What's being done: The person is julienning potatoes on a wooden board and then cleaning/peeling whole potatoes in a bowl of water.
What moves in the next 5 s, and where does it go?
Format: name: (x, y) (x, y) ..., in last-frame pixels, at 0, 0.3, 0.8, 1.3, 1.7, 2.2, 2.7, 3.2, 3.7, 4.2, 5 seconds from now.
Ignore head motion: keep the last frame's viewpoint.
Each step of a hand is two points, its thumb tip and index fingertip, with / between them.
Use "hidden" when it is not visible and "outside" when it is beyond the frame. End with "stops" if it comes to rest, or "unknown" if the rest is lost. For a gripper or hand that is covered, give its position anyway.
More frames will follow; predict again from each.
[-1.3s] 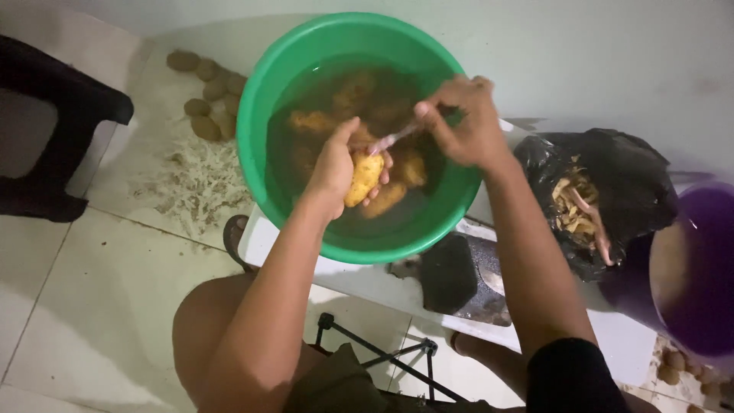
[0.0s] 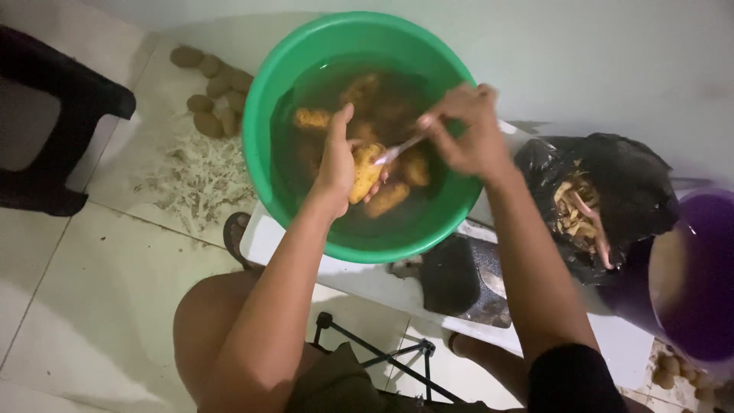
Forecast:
yellow potato: (365, 173) (365, 172) (358, 158) (365, 150) (368, 161) (366, 163) (365, 161) (358, 148) (351, 144) (356, 147) (360, 147)
clear pink toothbrush: (404, 146) (404, 143) (396, 165) (410, 167) (397, 148) (393, 158) (394, 154) (396, 141) (382, 153) (391, 146) (391, 176)
left hand: (346, 104)/(383, 160) (345, 104)/(382, 163) (329, 101)/(375, 138) (366, 109)/(384, 130) (373, 127)/(380, 146) (370, 134)/(375, 151) (367, 135)/(374, 151) (352, 117)/(376, 130) (335, 112)/(365, 117) (341, 115)/(371, 124) (354, 111)/(373, 126)
right hand: (422, 119)/(426, 132) (424, 117)/(426, 131) (411, 138)/(425, 141) (425, 143)/(435, 142) (407, 122)/(420, 126) (407, 126)/(419, 138) (408, 128)/(420, 135) (414, 114)/(427, 122) (395, 131)/(407, 143) (406, 125)/(415, 134) (403, 163)/(420, 158)

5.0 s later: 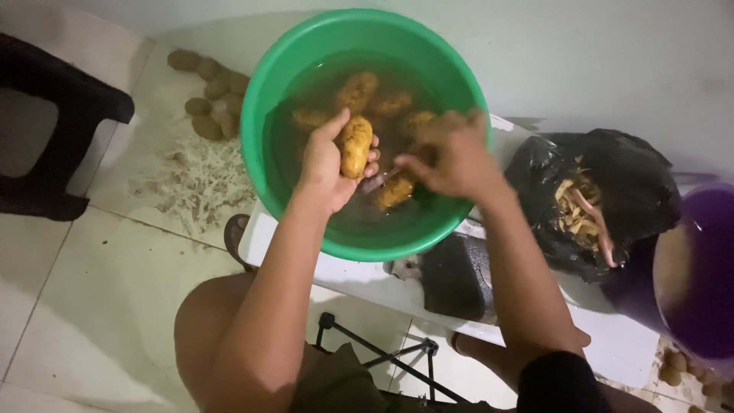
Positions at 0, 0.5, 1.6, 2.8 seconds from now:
yellow potato: (356, 147) (355, 159) (371, 161) (361, 160)
left hand: (349, 111)/(369, 126) (353, 135)/(370, 145) (357, 144)/(379, 153) (352, 132)/(379, 140)
right hand: (399, 163)/(416, 158) (379, 161)/(399, 153) (400, 142)/(414, 135) (404, 142)/(420, 143)

